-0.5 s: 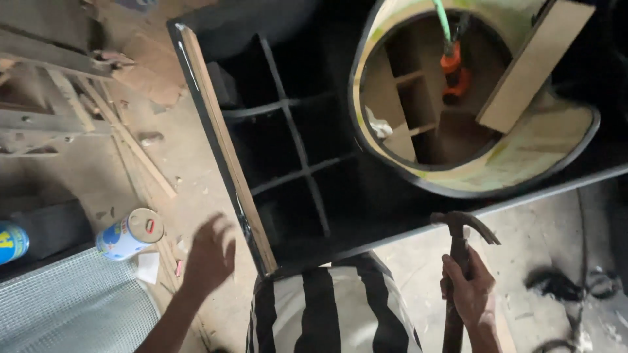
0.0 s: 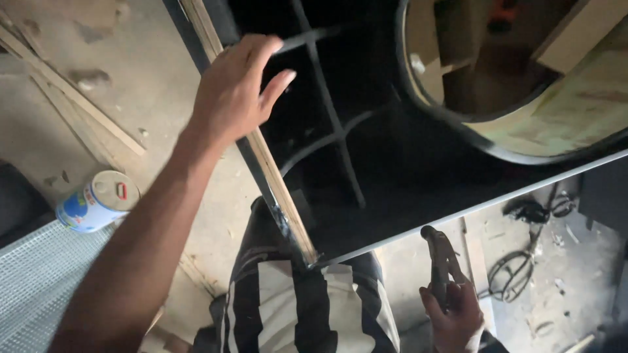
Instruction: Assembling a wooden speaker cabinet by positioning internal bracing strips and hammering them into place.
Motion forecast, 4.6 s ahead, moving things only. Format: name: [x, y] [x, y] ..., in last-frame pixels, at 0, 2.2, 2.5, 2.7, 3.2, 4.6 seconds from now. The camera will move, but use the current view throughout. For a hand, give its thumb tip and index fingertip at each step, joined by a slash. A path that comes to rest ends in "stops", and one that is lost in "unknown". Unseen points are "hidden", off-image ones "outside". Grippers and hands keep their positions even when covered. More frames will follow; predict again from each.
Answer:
claw hammer: [443, 270] hidden hidden [436, 13] [457, 34] outside
left hand: [289, 76]/[275, 50] [285, 105]/[263, 86] [293, 95]/[269, 83] [293, 93]/[268, 85] [293, 92]/[269, 98] [286, 88]/[263, 107]
right hand: [425, 290]/[451, 263] [410, 24]/[408, 28] [427, 4]/[422, 13] [435, 28]/[446, 18] [435, 70]/[406, 74] [265, 30]/[265, 21]

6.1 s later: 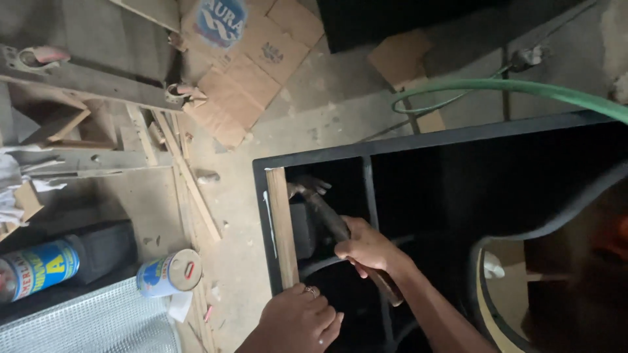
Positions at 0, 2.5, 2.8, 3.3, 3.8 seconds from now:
claw hammer: [334, 222] outside outside outside hidden
wide flat wooden board: hidden [241, 342] outside outside [183, 203]
left hand: [344, 311]/[321, 327] outside outside outside/[221, 314] [159, 246]/[172, 157]
right hand: [339, 255]/[333, 244] outside outside outside outside

